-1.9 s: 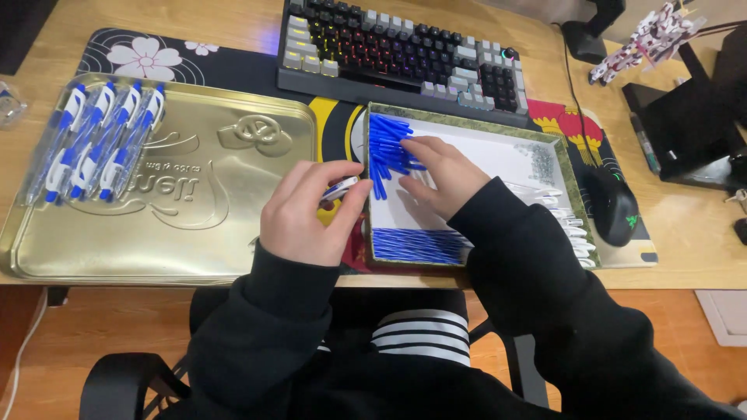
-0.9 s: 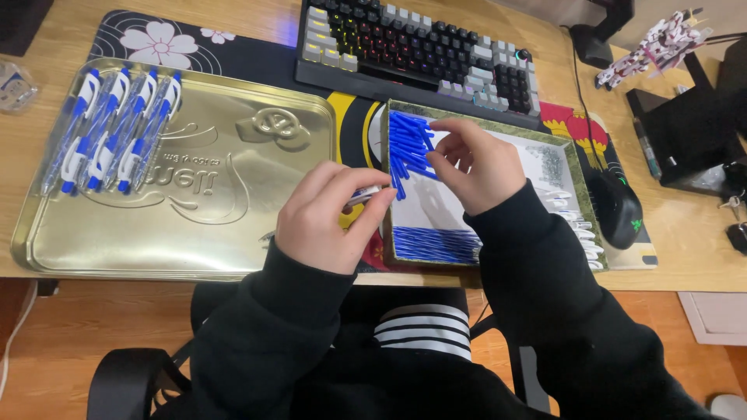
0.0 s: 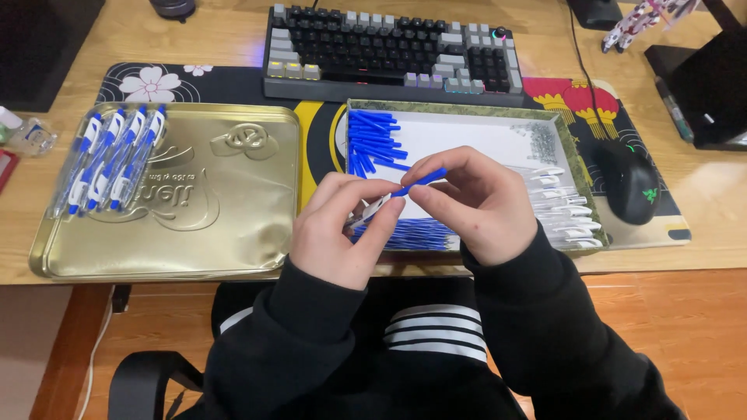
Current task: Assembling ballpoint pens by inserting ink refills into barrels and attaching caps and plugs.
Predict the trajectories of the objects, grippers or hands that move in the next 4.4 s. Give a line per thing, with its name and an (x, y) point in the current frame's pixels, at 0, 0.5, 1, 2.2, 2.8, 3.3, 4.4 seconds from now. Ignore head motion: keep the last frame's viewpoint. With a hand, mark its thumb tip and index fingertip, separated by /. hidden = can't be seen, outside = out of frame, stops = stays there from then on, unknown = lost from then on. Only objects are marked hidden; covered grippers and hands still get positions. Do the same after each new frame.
clear pen with white clip: (366, 215) (383, 224) (385, 235) (138, 230) (132, 203) (117, 204) (197, 174)
blue pen plunger: (420, 182) (430, 198) (411, 222) hidden (54, 133) hidden (144, 195)
left hand: (399, 204)/(397, 191) (406, 212)/(407, 203) (409, 227)/(402, 209) (60, 151)/(75, 213) (58, 141)/(118, 148) (3, 165)/(63, 197) (170, 180)/(171, 172)
right hand: (414, 194)/(417, 177) (438, 192)/(439, 183) (429, 236)/(403, 211) (438, 240)/(413, 228) (426, 253)/(402, 241) (421, 256)/(397, 247) (416, 265)/(392, 257)

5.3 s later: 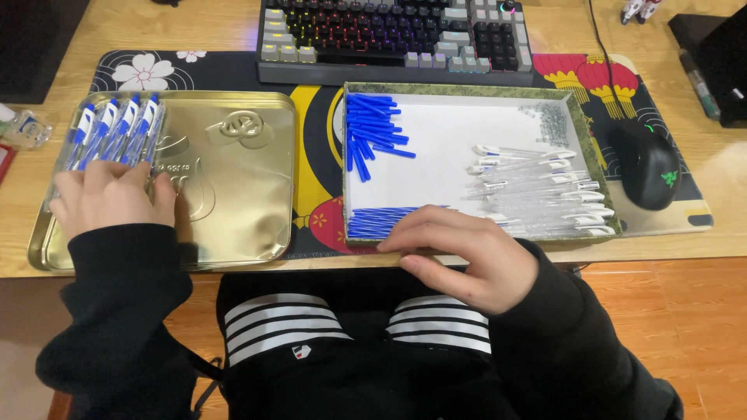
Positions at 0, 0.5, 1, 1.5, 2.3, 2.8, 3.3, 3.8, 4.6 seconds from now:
clear pen with white clip: (145, 181) (142, 175) (140, 169) (137, 162) stops
clear pen barrel with white clip: hidden hidden hidden hidden (528, 155) (482, 161) (403, 168) (378, 212) (401, 205)
left hand: (161, 174)/(149, 177) (159, 174)/(143, 183) (164, 170)/(150, 153) (186, 159)/(183, 147) (224, 166)/(223, 154) (429, 221)/(423, 177) (347, 202)/(349, 176) (349, 200)/(350, 182) (377, 183)/(385, 173)
right hand: (408, 260)/(382, 250) (431, 232)/(411, 220) (497, 207)/(496, 187) (516, 166)/(511, 142) (525, 157)/(514, 153) (494, 165)/(507, 140) (521, 111)/(528, 106) (532, 123)/(536, 111) (544, 110)/(543, 116)

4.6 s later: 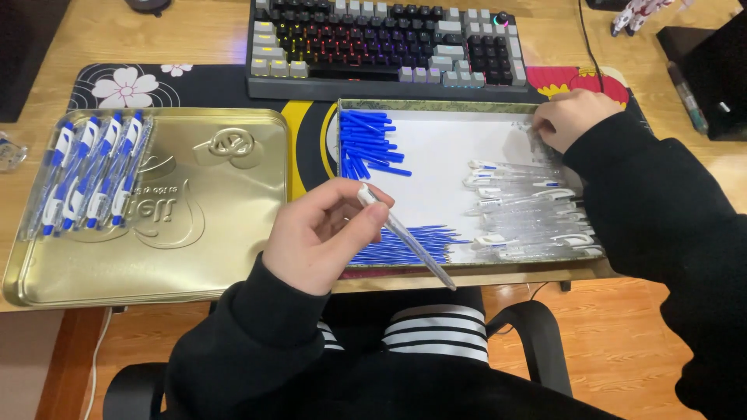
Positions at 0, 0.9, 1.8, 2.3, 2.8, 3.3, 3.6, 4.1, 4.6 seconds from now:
clear pen barrel with white clip: (406, 237) (421, 289) (419, 297) (427, 238) (392, 266) (384, 268) (377, 262) (357, 254) (365, 245)
small metal spring: hidden hidden (570, 117) (548, 197) (430, 245) hidden hidden hidden hidden
left hand: (382, 215)/(389, 203) (410, 238)/(397, 244) (442, 245)/(446, 216) (451, 236)/(452, 208) (415, 263)/(418, 238) (407, 269)/(410, 242) (399, 264)/(400, 239) (378, 259)/(380, 235) (384, 249)/(388, 224)
right hand: (542, 124)/(540, 130) (542, 120)/(551, 121) (573, 116)/(575, 109) (558, 210)/(561, 189) (435, 250)/(434, 235) (417, 258)/(415, 243) (417, 243)/(401, 218) (370, 240)/(368, 219) (379, 229)/(387, 226)

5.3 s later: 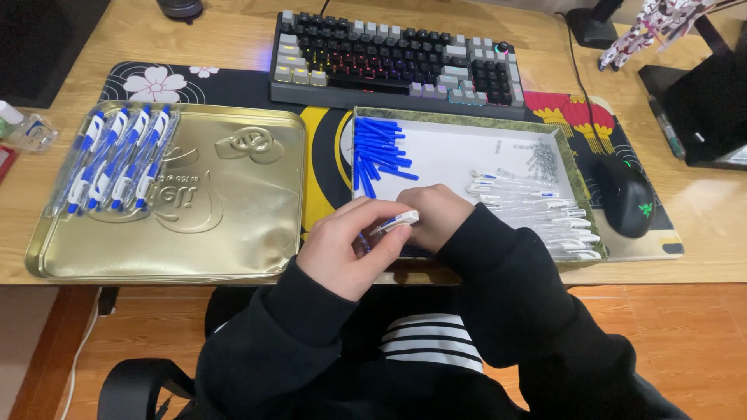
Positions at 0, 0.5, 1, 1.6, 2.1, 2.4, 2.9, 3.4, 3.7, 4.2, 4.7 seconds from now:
clear pen barrel with white clip: (388, 226) (395, 228) (377, 224) (367, 223) (345, 222) (316, 216) (300, 215) (302, 223) (304, 224) (313, 228) (319, 229)
thin blue ink refill: hidden hidden (413, 164) (471, 166) (423, 184) (385, 178) (377, 174) hidden hidden hidden hidden
left hand: (406, 228)/(410, 211) (413, 230)/(418, 213) (401, 218)/(417, 192) (393, 213)/(394, 214) (379, 215)/(375, 204) (344, 208)/(342, 200) (326, 207)/(328, 198) (333, 209)/(321, 189) (336, 208)/(332, 193) (348, 216)/(346, 206) (349, 215)/(352, 207)
right hand: (389, 232)/(397, 226) (389, 228)/(383, 221) (416, 169)/(408, 142) (526, 132)/(533, 126) (463, 162)/(478, 160) (429, 150)/(441, 143) (421, 145)/(433, 143) (354, 160)/(351, 128) (360, 161)/(361, 122) (383, 161)/(383, 143) (389, 158)/(389, 147)

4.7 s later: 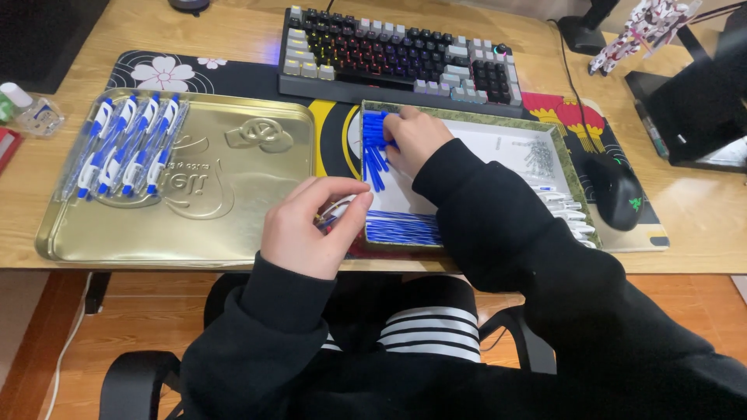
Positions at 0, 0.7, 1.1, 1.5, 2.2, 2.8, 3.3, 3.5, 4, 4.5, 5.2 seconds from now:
clear pen barrel with white clip: (335, 211) (340, 214) (333, 213) (336, 206) (407, 219) (402, 227) (405, 221) stops
blue pen plunger: hidden hidden (391, 110) (435, 129) (458, 198) (445, 206) (435, 204) (428, 206) stops
left hand: (364, 198)/(367, 190) (372, 203)/(373, 194) (366, 202)/(363, 192) (366, 194)/(367, 182) (431, 211)/(432, 204) (433, 218)/(431, 204) (430, 212)/(429, 202) (429, 213)/(427, 199) (429, 214)/(423, 199) (426, 213)/(427, 200) (430, 212)/(430, 201)
right hand: (391, 152)/(392, 141) (387, 123)/(385, 114) (393, 107)/(390, 104) (427, 130)/(410, 132) (451, 209)/(445, 195) (461, 201)/(461, 188) (438, 209)/(447, 196) (436, 210)/(440, 202) (434, 212)/(435, 204) (437, 210)/(437, 205) (443, 208)/(440, 206)

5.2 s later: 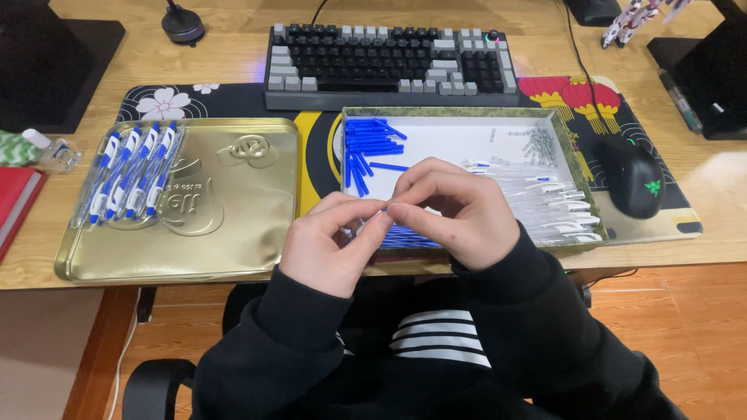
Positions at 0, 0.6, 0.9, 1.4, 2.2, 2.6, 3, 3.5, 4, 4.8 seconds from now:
clear pen barrel with white clip: (362, 226) (360, 227) (359, 227) (333, 223) (314, 238) (315, 224) (286, 195) (192, 144) (204, 169) (212, 178)
blue pen plunger: (384, 210) hidden hidden hidden hidden hidden (282, 180) (187, 110) (207, 136) (222, 150)
black computer mouse: (631, 177) (631, 177) (631, 177) (631, 177) (631, 177) (631, 177) (631, 177) (631, 177) (631, 177) (622, 158)
left hand: (388, 216)/(390, 204) (385, 217)/(386, 204) (384, 218)/(384, 204) (324, 175)/(356, 218) (291, 171)/(323, 222) (308, 180)/(335, 204) (299, 166)/(320, 201) (200, 151)/(189, 116) (203, 161)/(205, 165) (210, 174)/(213, 175)
right hand: (395, 211)/(393, 209) (390, 212)/(390, 210) (388, 213)/(388, 210) (393, 208)/(375, 199) (366, 240)/(347, 241) (360, 248)/(344, 250) (364, 254)/(347, 258) (377, 261)/(360, 266) (518, 161)/(504, 173) (602, 140)/(611, 131)

